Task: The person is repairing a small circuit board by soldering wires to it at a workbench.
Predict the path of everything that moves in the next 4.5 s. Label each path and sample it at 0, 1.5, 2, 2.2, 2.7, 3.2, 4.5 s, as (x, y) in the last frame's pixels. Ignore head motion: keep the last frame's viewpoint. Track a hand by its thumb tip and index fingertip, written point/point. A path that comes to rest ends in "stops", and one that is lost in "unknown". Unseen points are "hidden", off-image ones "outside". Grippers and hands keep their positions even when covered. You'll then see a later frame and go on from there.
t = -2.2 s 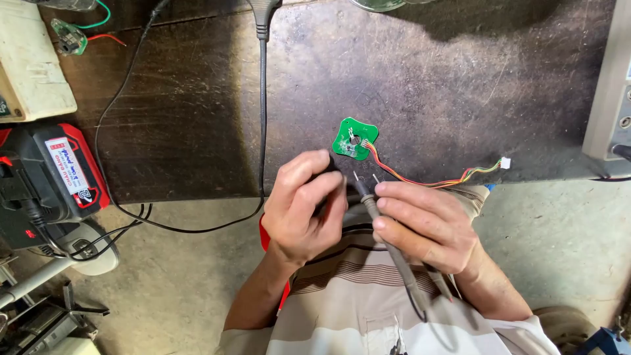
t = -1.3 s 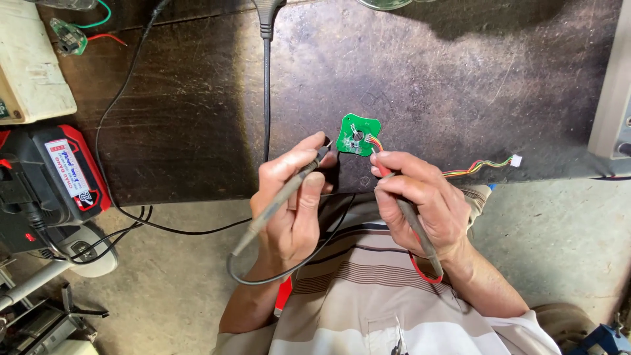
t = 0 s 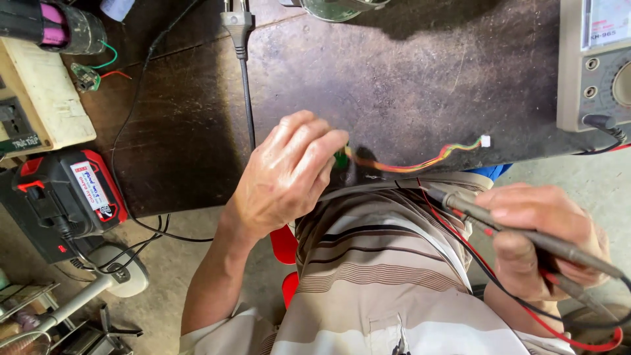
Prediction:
green circuit board with colored wires: (340, 158) (355, 174) (361, 181) (360, 182) (360, 190) (357, 194) (328, 201)
red multimeter probe: (508, 247) (437, 232) (440, 218) (438, 217) (437, 220) (437, 218) (607, 229)
black multimeter probe: (518, 230) (423, 211) (424, 195) (422, 194) (420, 199) (419, 199) (364, 190)
left hand: (328, 150)/(343, 136) (354, 185)/(353, 172) (357, 192)/(355, 180) (357, 191)/(355, 182) (353, 199)/(351, 191) (349, 200)/(348, 194) (317, 195)/(320, 201)
right hand: (510, 237)/(502, 215) (434, 219)/(428, 209) (443, 195)/(427, 196) (446, 190)/(424, 199) (432, 205)/(413, 203) (419, 220)/(397, 215) (583, 241)/(558, 228)

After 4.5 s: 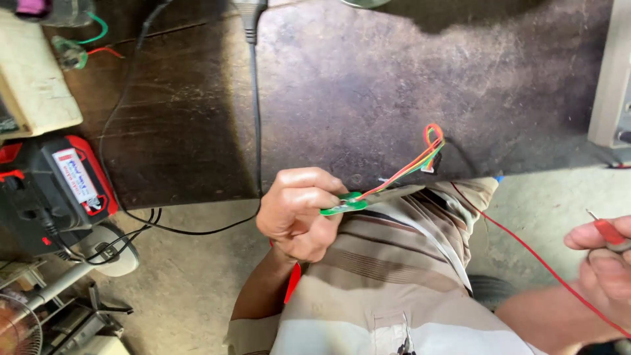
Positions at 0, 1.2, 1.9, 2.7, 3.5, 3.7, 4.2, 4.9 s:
green circuit board with colored wires: (344, 204) (361, 179) (361, 179) (351, 189) (352, 185) (352, 185) (355, 193) (358, 203)
red multimeter probe: (619, 240) (412, 229) (411, 228) (433, 247) (414, 229) (414, 229) (417, 230) (423, 235)
black multimeter probe: (385, 195) (377, 181) (376, 181) (392, 198) (373, 189) (373, 188) (376, 193) hidden
left hand: (333, 198)/(335, 203) (356, 185)/(355, 178) (358, 184)/(355, 179) (350, 190)/(349, 188) (352, 193)/(351, 184) (350, 192)/(348, 182) (351, 195)/(348, 189) (353, 204)/(354, 206)
right hand: (593, 250)/(567, 234) (398, 202)/(377, 195) (399, 198)/(374, 198) (393, 212)/(384, 206) (396, 195)/(381, 194) (395, 194)/(380, 193) (393, 197)/(381, 196) (391, 212)/(384, 207)

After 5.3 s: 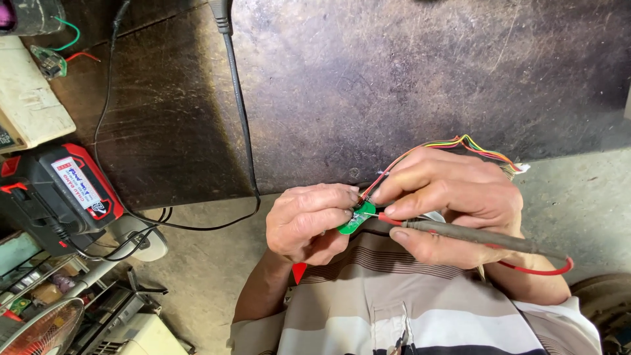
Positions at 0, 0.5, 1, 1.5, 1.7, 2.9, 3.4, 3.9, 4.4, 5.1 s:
green circuit board with colored wires: (356, 217) (355, 217) (358, 223) (359, 222) (361, 218) (357, 237) (357, 246) (368, 275) (372, 282) (370, 264)
red multimeter probe: (463, 234) (464, 225) (468, 228) (465, 229) (465, 226) (435, 255) (424, 267) (432, 289) (444, 293) (423, 258)
left hand: (346, 224)/(347, 215) (349, 222)/(349, 211) (349, 231)/(348, 217) (353, 214)/(347, 222) (354, 220)/(349, 219) (358, 238)/(358, 232) (356, 252)/(359, 236) (361, 274)/(365, 266) (373, 286)/(372, 273) (368, 264)/(369, 263)
right hand: (390, 229)/(390, 217) (360, 208)/(384, 210) (371, 216)/(392, 219) (375, 224)/(393, 223) (375, 214)/(391, 219) (366, 257)/(384, 239) (362, 269)/(376, 246) (373, 281)/(384, 273) (386, 293)/(397, 289) (412, 250)/(397, 242)

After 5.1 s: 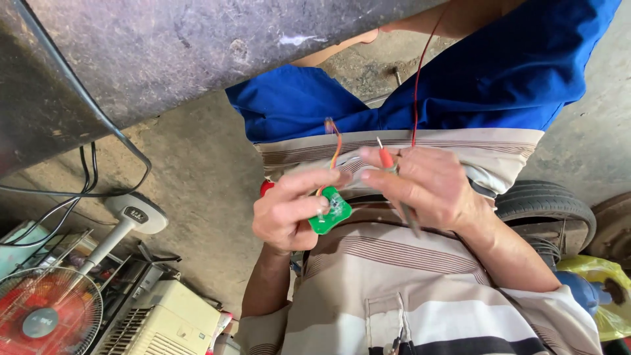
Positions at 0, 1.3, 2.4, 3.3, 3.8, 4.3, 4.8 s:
green circuit board with colored wires: (329, 210) (341, 215) (329, 209) (293, 166) (277, 167) (290, 201) (299, 208)
red multimeter probe: (399, 192) (381, 166) (364, 170) (305, 151) (276, 155) (291, 186) (307, 194)
left hand: (325, 211)/(328, 209) (331, 206)/(337, 205) (316, 191)/(335, 194) (302, 151)/(301, 151) (273, 166)/(279, 164) (290, 198)/(289, 197) (300, 205)/(299, 205)
right hand: (383, 184)/(360, 174) (370, 171)/(355, 184) (355, 183)/(342, 185) (320, 116)/(312, 115) (308, 100)/(311, 101) (323, 97)/(322, 92) (361, 5)/(363, 14)

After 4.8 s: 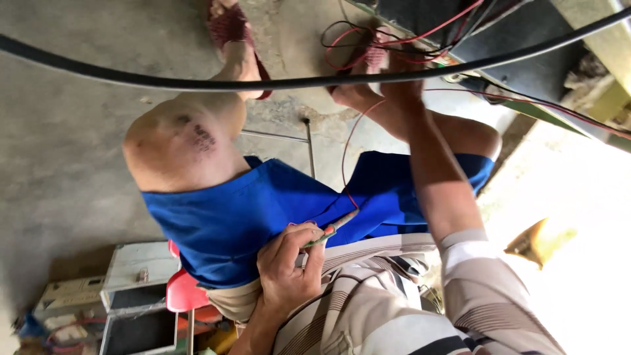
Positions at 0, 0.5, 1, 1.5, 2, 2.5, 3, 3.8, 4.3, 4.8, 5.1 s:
green circuit board with colored wires: (315, 240) (331, 228) (352, 207) (362, 211) (383, 209) (413, 202) (420, 205) (470, 220) (480, 227) stops
red multimeter probe: (340, 222) (381, 233) (396, 212) (398, 226) (412, 224) (439, 224) (438, 234) (470, 248) (478, 252) stops
black multimeter probe: hidden hidden hidden hidden (479, 189) (472, 204) (464, 222) (512, 238) stops
left hand: (319, 235)/(319, 235) (341, 232)/(338, 229) (365, 210)/(359, 207) (373, 218)/(366, 216) (390, 215)/(385, 215) (419, 211)/(415, 215) (419, 218)/(419, 216) (466, 228)/(464, 226) (478, 234)/(475, 233) (475, 235)/(479, 235) (479, 235)/(484, 235)
right hand: (390, 53)/(380, 60) (380, 66)/(388, 38) (410, 113)/(425, 119) (502, 300)/(495, 298) (512, 216)/(519, 211) (377, 149)/(374, 148) (465, 222)/(460, 205) (483, 232)/(483, 225) (486, 232)/(487, 230) stops

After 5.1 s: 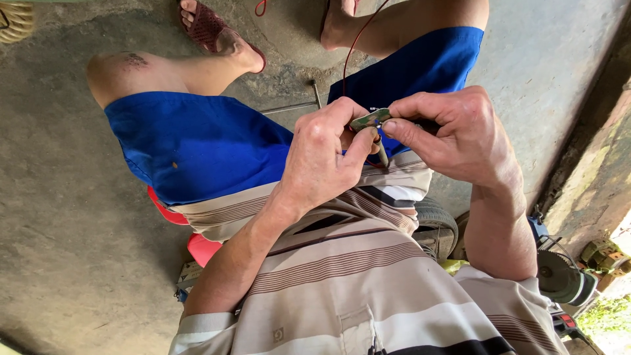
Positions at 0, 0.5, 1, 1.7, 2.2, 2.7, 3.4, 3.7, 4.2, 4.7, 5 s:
black multimeter probe: (428, 123) (429, 123) (429, 126) (428, 125) (430, 126) (430, 126) (432, 126) (432, 130) (433, 132) stops
left hand: (369, 129)/(372, 127) (370, 130)/(374, 127) (381, 128)/(368, 133) (373, 135)/(367, 131) (378, 132)/(372, 134) (373, 134)/(370, 132) (375, 132)/(368, 133) (376, 137)/(372, 134) stops

